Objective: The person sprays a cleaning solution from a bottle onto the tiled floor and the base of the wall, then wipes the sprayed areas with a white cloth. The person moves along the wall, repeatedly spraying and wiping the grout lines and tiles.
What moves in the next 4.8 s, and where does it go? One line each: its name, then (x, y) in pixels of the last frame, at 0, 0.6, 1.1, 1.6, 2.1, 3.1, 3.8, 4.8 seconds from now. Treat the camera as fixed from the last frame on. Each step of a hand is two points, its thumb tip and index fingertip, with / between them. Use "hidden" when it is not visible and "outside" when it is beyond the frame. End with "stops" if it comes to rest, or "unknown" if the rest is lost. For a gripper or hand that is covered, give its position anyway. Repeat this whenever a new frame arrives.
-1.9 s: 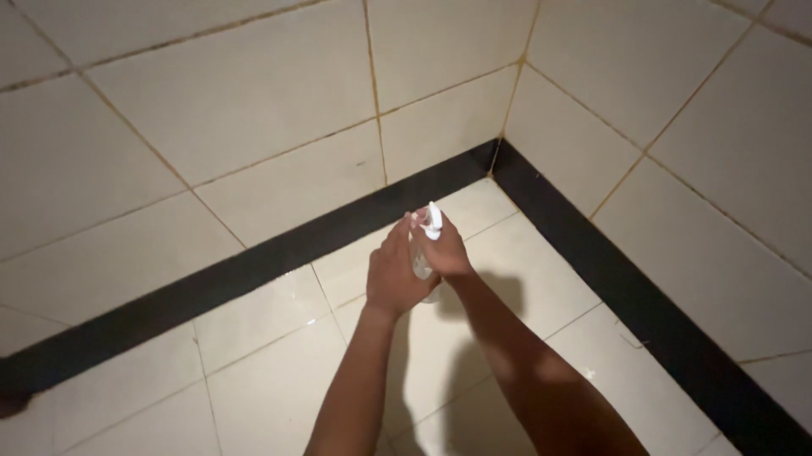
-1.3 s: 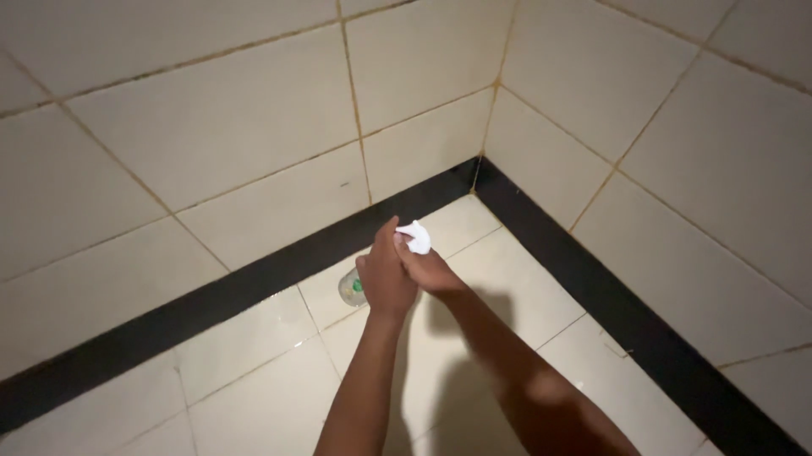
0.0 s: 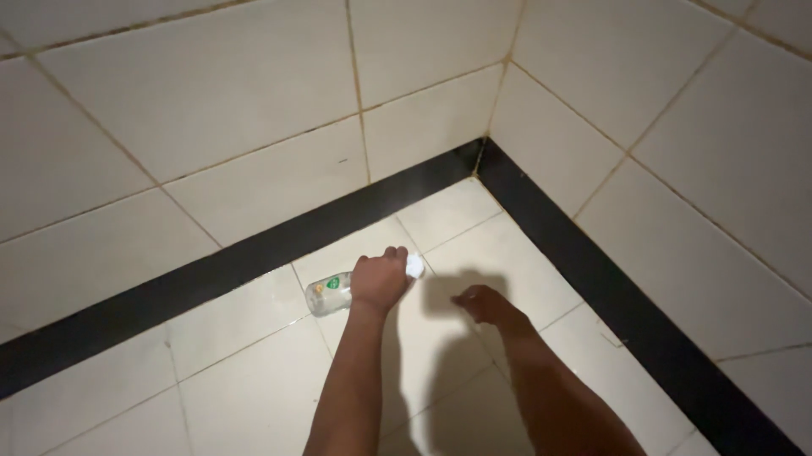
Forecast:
clear spray bottle with white trigger nozzle: (355, 286) (365, 275) (360, 284) (341, 289) (318, 289) (264, 335) (319, 293) (492, 251)
left hand: (409, 272)/(398, 259) (413, 259)/(408, 244) (406, 267)/(399, 257) (391, 267)/(377, 250) (356, 259)/(350, 246) (304, 297)/(298, 290) (340, 245)/(331, 252) (401, 254)/(381, 236)
right hand: (457, 308)/(452, 298) (430, 301)/(442, 302) (439, 303)/(452, 301) (422, 273)/(424, 267) (442, 277)/(440, 271) (446, 280)/(437, 276) (350, 286)/(350, 243) (458, 241)/(455, 214)

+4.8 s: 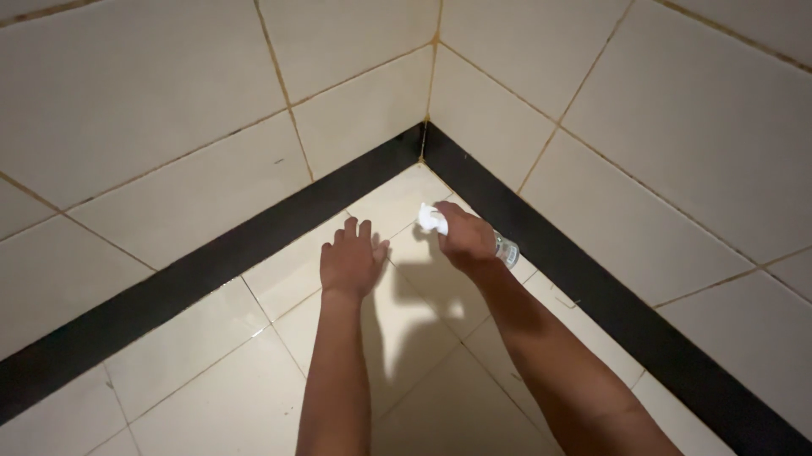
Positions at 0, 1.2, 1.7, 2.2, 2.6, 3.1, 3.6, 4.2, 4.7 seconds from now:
clear spray bottle with white trigger nozzle: (476, 239) (463, 248) (446, 254) (382, 268) (376, 275) (356, 288) (380, 283) (512, 272) (561, 222)
left hand: (386, 244)/(365, 227) (381, 267)/(381, 220) (357, 280)/(356, 234) (306, 313)/(294, 263) (295, 319)/(286, 272) (281, 328)/(272, 281) (299, 318)/(286, 269) (407, 284)/(411, 236) (450, 231)/(444, 181)
right hand: (441, 230)/(438, 204) (425, 221)/(427, 215) (407, 235)/(408, 226) (342, 272)/(342, 253) (332, 282)/(328, 261) (317, 303)/(310, 280) (340, 288)/(324, 259) (472, 257)/(473, 232) (522, 201)/(516, 177)

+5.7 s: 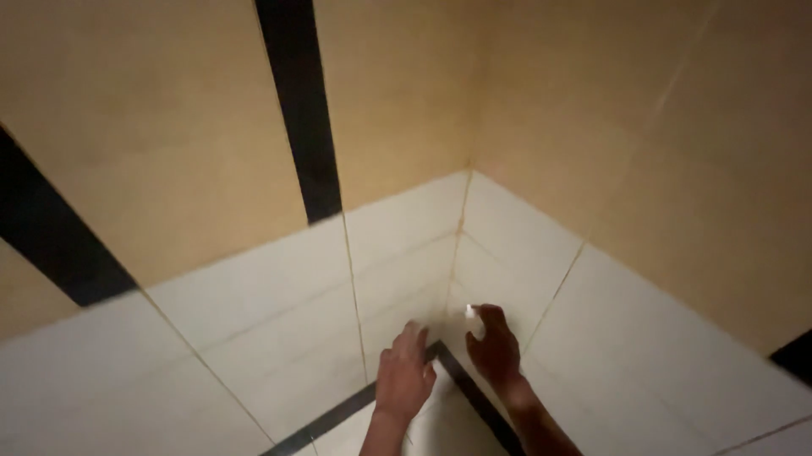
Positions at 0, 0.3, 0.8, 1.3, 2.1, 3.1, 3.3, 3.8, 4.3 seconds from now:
clear spray bottle with white trigger nozzle: (488, 336) (464, 299) (456, 205) (462, 141) (487, 132) (478, 171) (458, 182) (466, 217) (485, 277)
left hand: (426, 368)/(424, 330) (400, 319)/(394, 279) (368, 206)/(369, 166) (366, 134)/(368, 88) (411, 125)/(417, 80) (406, 151)/(421, 109) (390, 165)/(395, 120) (400, 207)/(409, 168) (435, 248)/(455, 213)
right hand: (466, 330)/(473, 312) (439, 293)/(445, 274) (436, 189)/(433, 177) (432, 123)/(434, 108) (462, 114)/(465, 87) (451, 159)/(452, 135) (430, 172)/(429, 148) (442, 205)/(443, 171) (461, 262)/(461, 233)

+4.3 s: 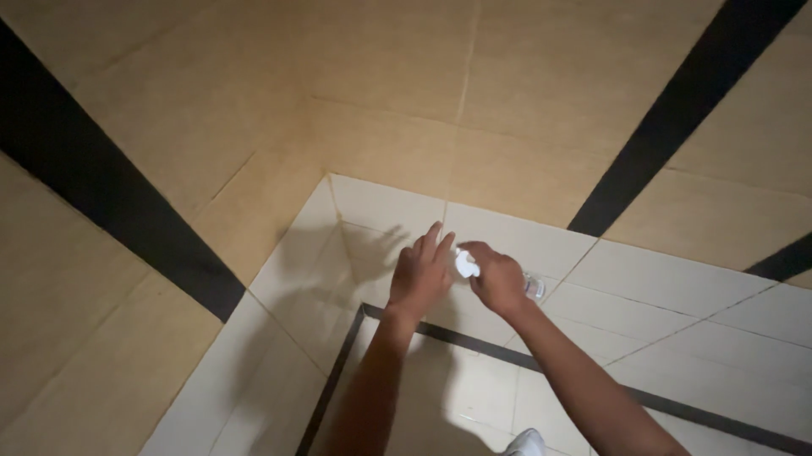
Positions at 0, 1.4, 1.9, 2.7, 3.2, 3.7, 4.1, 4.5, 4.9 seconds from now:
clear spray bottle with white trigger nozzle: (504, 277) (478, 306) (487, 315) (439, 290) (454, 324) (522, 444) outside outside outside
left hand: (444, 270)/(449, 233) (428, 315)/(426, 281) (431, 321)/(435, 286) (379, 294)/(382, 263) (395, 318)/(398, 312) (463, 408)/(462, 409) outside outside (413, 441)/(429, 427)
right hand: (472, 272)/(461, 248) (446, 305)/(435, 281) (459, 315)/(446, 282) (408, 289)/(394, 266) (417, 319)/(406, 285) (479, 427)/(490, 404) outside outside (431, 454)/(432, 406)

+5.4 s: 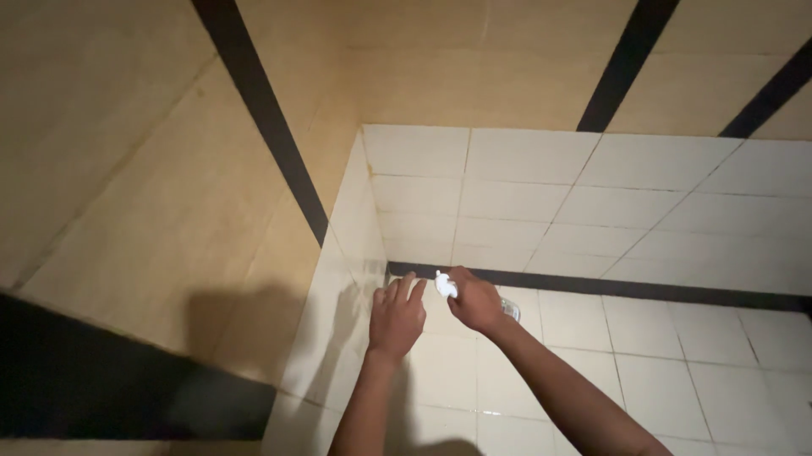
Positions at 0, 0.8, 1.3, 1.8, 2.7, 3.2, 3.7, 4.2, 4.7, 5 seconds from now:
clear spray bottle with white trigger nozzle: (482, 299) (508, 250) (493, 249) (493, 251) (493, 261) (478, 294) (476, 289) (486, 311) (493, 316) (486, 317)
left hand: (419, 303)/(421, 281) (458, 266)/(458, 243) (455, 255)/(453, 230) (464, 258)/(458, 230) (468, 286)/(460, 265) (443, 310)/(434, 293) (443, 324)/(439, 299) (447, 325)/(452, 307) (441, 322)/(448, 304) (445, 315)/(451, 303)
right hand: (450, 296)/(448, 278) (483, 249)/(477, 234) (470, 251)/(463, 235) (471, 254)/(462, 234) (480, 260)/(476, 242) (464, 291)/(463, 275) (461, 287)/(460, 280) (466, 308)/(461, 296) (474, 313)/(467, 301) (466, 316)/(457, 299)

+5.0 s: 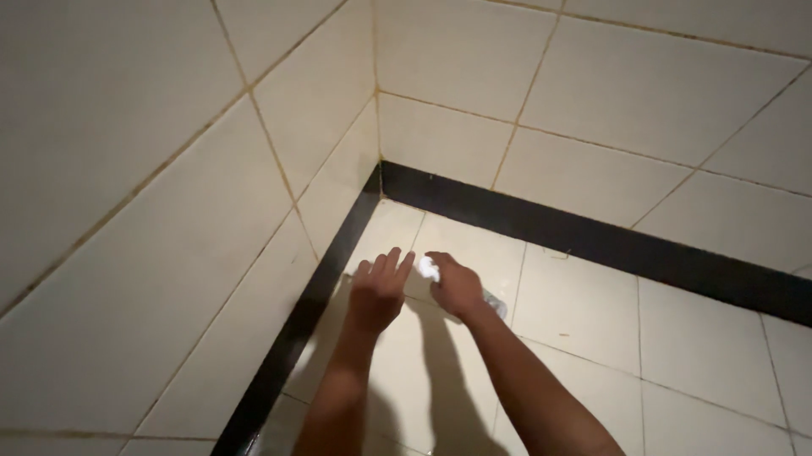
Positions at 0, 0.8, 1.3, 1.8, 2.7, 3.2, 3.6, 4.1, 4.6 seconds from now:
clear spray bottle with white trigger nozzle: (466, 293) (438, 301) (442, 309) (422, 308) (505, 282) (553, 302) (570, 319) (584, 326) (579, 319)
left hand: (393, 268)/(406, 252) (382, 287)/(380, 291) (388, 292)/(384, 297) (379, 291)/(379, 289) (391, 277)/(402, 256) (463, 303)/(466, 271) (464, 292)/(477, 253) (472, 291)/(488, 254) (476, 297)/(493, 261)
right hand: (435, 284)/(428, 256) (407, 306)/(403, 282) (413, 313)/(411, 299) (395, 314)/(392, 283) (475, 273)/(468, 253) (520, 286)/(519, 262) (530, 299)/(523, 276) (547, 308)/(536, 287) (544, 294)/(544, 269)

